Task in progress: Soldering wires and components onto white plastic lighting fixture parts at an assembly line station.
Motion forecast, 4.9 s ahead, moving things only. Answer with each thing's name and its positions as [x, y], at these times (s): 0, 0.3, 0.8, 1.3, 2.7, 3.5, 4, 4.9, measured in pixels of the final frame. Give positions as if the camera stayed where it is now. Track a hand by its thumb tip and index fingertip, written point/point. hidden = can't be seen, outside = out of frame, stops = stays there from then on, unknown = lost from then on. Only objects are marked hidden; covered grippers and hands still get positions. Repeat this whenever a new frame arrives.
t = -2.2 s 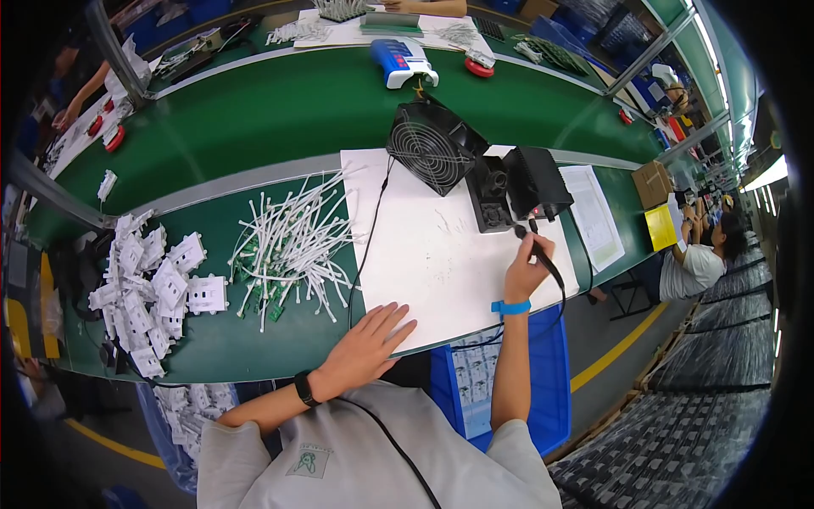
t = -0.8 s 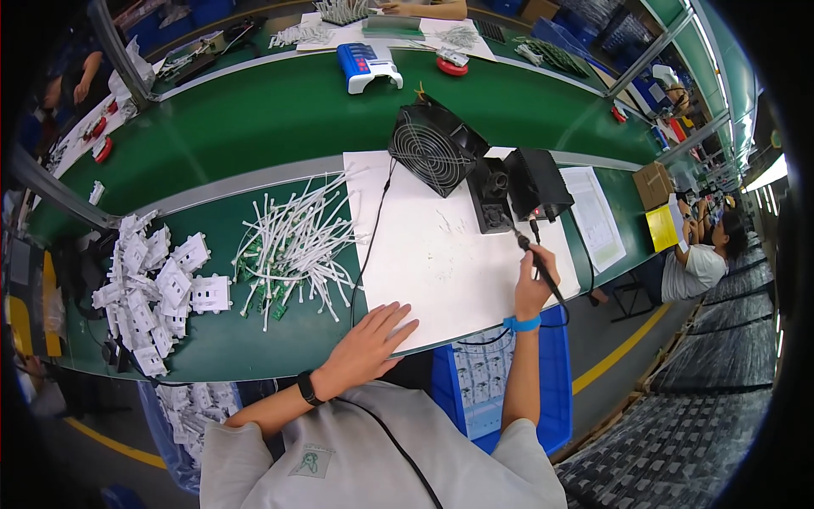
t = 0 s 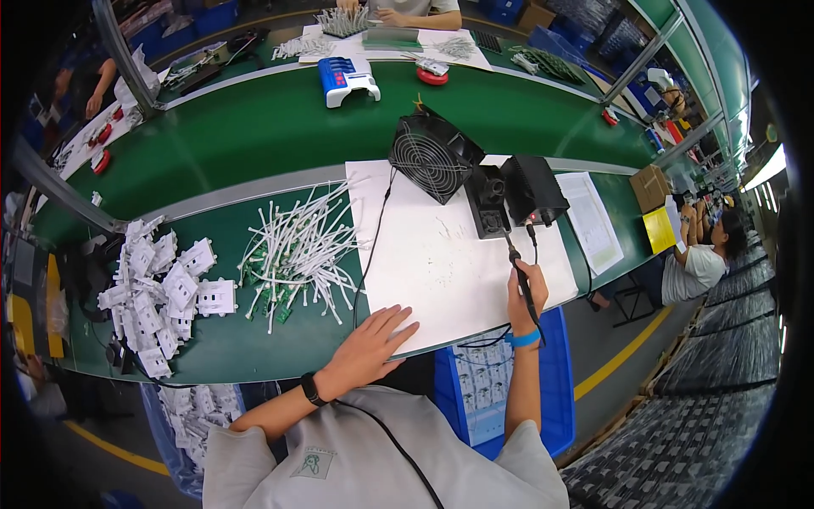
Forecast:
black soldering iron: [520, 272] [524, 271] [523, 277] [533, 266] [511, 194] stops
white plastic fixture part: [179, 288] [179, 288] [179, 288] [179, 288] [179, 288] [186, 284] [191, 281] [233, 276]
left hand: [399, 359]/[418, 323] [397, 358]/[417, 322] [397, 358]/[418, 322] [397, 359]/[417, 321] [398, 359]/[415, 323] [228, 294]/[200, 264] [201, 292]/[172, 261] [235, 258]/[227, 235]
right hand: [512, 270]/[516, 262] [516, 268]/[521, 262] [516, 270]/[520, 265] [535, 258]/[527, 254] [503, 181]/[505, 186] [350, 255]/[350, 247] [276, 253]/[275, 245] [254, 275]/[254, 271]

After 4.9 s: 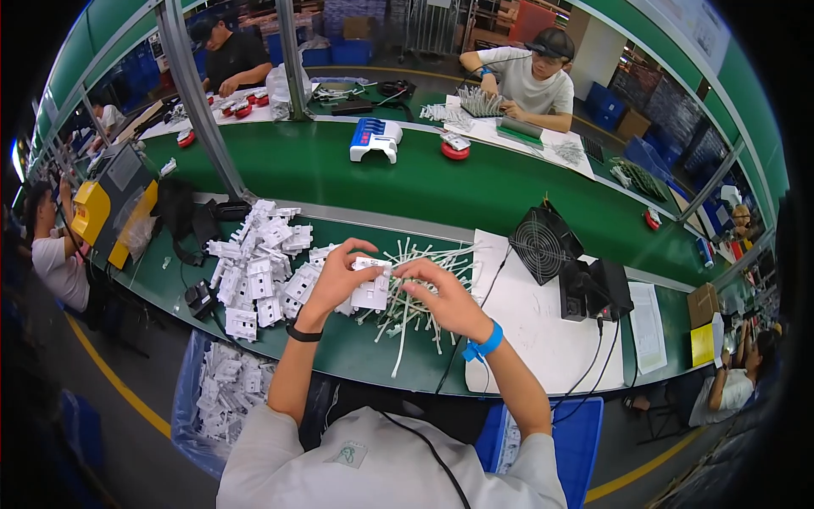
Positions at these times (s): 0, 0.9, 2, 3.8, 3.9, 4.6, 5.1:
black soldering iron: [591, 286] [591, 286] [591, 286] [558, 312] stops
white plastic fixture part: [370, 284] [401, 300] [431, 294] [503, 303] stops
white wire with small green circuit board: [402, 324] [415, 291] [434, 285] [509, 303] stops
left hand: [379, 270]/[376, 250] [410, 301]/[415, 274] [427, 282]/[429, 266] [487, 315]/[509, 299] stops
right hand: [405, 287]/[403, 284] [412, 290]/[416, 281] [451, 295]/[454, 291] [555, 306]/[555, 306] stops

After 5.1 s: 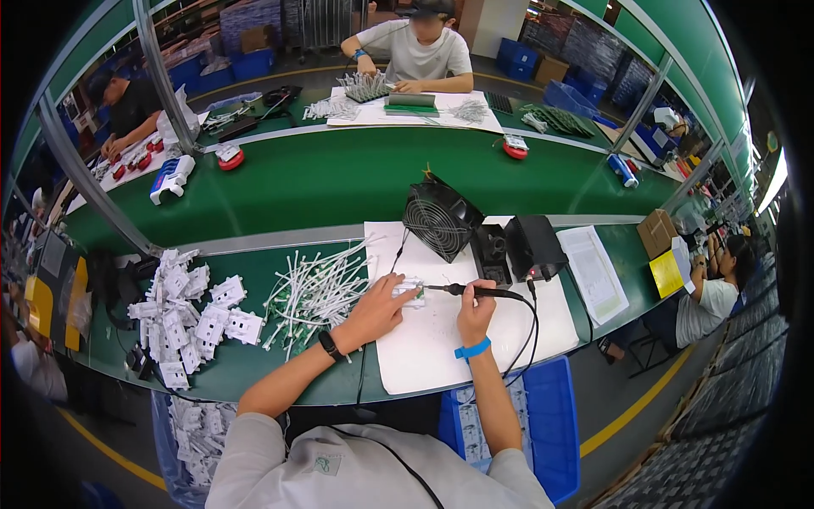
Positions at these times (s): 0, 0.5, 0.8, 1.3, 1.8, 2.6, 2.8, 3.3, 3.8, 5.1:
white plastic fixture part: [410, 293] [411, 292] [407, 288] [410, 290] [411, 288] [432, 287] stops
white wire with small green circuit board: [418, 291] [419, 291] [415, 288] [417, 289] [418, 289] [435, 273] stops
left hand: [396, 309]/[416, 288] [395, 308]/[415, 290] [389, 303]/[411, 289] [390, 305]/[413, 289] [390, 304]/[413, 288] [434, 310]/[430, 285] stops
right hand: [467, 284]/[469, 283] [471, 285]/[472, 285] [469, 291]/[470, 292] [461, 293]/[463, 292] [458, 294]/[462, 294] [471, 288]/[474, 286] [468, 287]/[470, 286] [466, 285]/[466, 284] [468, 284]/[467, 284] [485, 287]/[483, 288]

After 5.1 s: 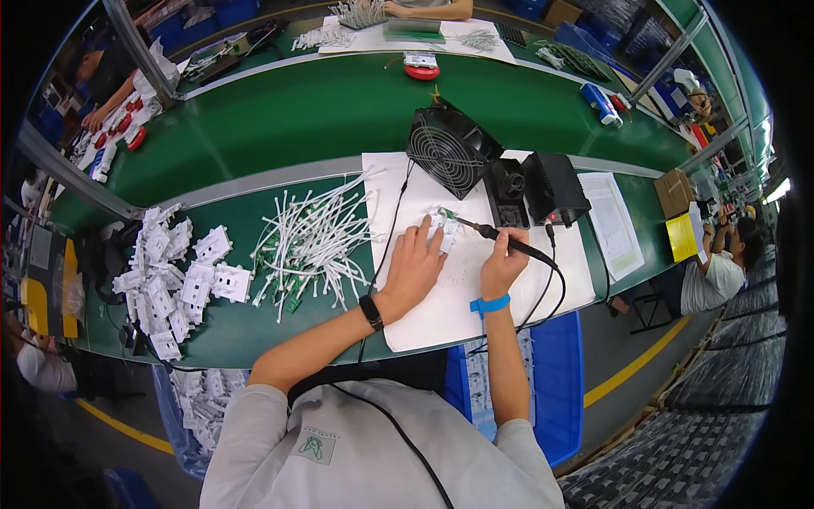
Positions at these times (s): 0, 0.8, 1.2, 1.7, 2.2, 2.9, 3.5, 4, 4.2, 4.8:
black soldering iron: [504, 238] [503, 238] [528, 246] [542, 194] [530, 190] stops
white plastic fixture part: [441, 227] [437, 226] [440, 225] [436, 228] [420, 243] [135, 165] stops
white wire with small green circuit board: [446, 213] [443, 214] [445, 213] [442, 215] [429, 228] [129, 188] stops
white plastic fixture part: hidden hidden hidden hidden hidden hidden [185, 232] [187, 205] [230, 190] [284, 221]
white wire with small green circuit board: hidden hidden hidden hidden hidden hidden [277, 264] [279, 229] [301, 195] [320, 206]
left hand: [440, 256]/[439, 230] [439, 256]/[437, 229] [440, 257]/[438, 229] [440, 257]/[437, 229] [439, 256]/[435, 233] [248, 176]/[220, 163] [199, 237]/[192, 236] [177, 196]/[183, 205] [206, 190]/[225, 190] [267, 228]/[281, 208]
right hand: [502, 230]/[499, 231] [502, 230]/[499, 231] [528, 235]/[525, 235] [537, 183]/[535, 186] [514, 202]/[525, 204] [496, 251]/[486, 263] [279, 273]/[266, 262] [271, 227]/[273, 225] [283, 194]/[291, 190] [309, 203]/[310, 194]

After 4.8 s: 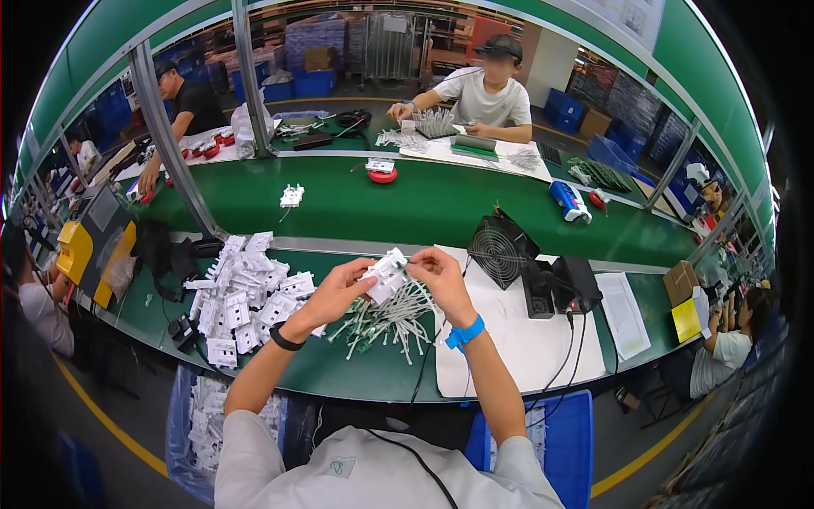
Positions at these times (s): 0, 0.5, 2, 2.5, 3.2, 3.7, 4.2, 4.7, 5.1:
black soldering iron: [558, 284] [558, 284] [562, 314] [523, 308] [522, 304] [529, 310] [520, 311] [517, 312] [526, 313]
white plastic fixture part: [385, 275] [397, 285] [475, 289] stops
white wire with small green circuit board: [413, 271] [418, 292] [482, 290] [478, 292] [478, 291] [479, 293] [476, 295] [475, 294] [481, 289]
left hand: [374, 276]/[384, 266] [405, 278]/[400, 278] [480, 298]/[482, 278] [460, 306]/[477, 289] [461, 304]/[477, 290] [460, 304]/[477, 291] [455, 304]/[475, 291] [458, 304]/[476, 291] [466, 302]/[480, 286]
right hand: [407, 266]/[406, 261] [418, 279]/[419, 274] [558, 301]/[559, 303] [518, 299]/[520, 300] [519, 297]/[519, 299] [527, 301]/[527, 305] [518, 302]/[519, 305] [517, 303]/[517, 307] [525, 303]/[525, 307]

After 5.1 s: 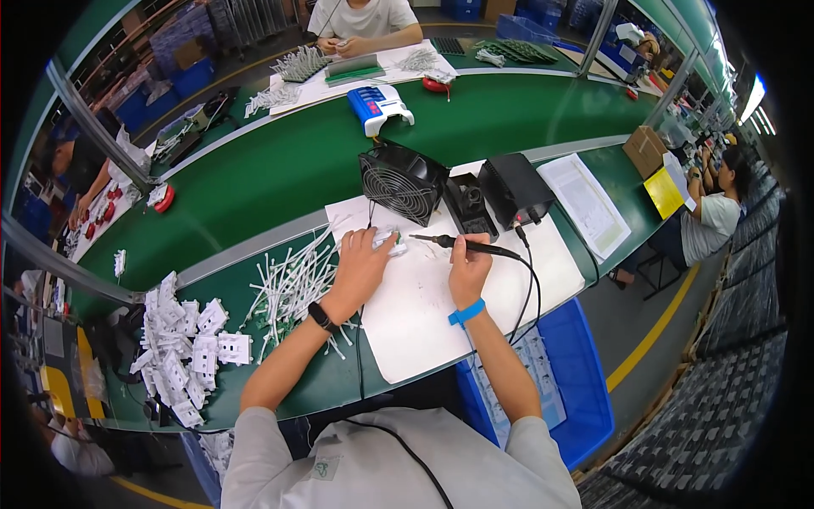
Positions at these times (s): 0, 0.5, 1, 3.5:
black soldering iron: [463, 244] [453, 244] [440, 242] [450, 250]
right hand: [456, 236]/[458, 240] [441, 236]/[450, 239] [430, 232]/[438, 241] [443, 236]/[451, 249]

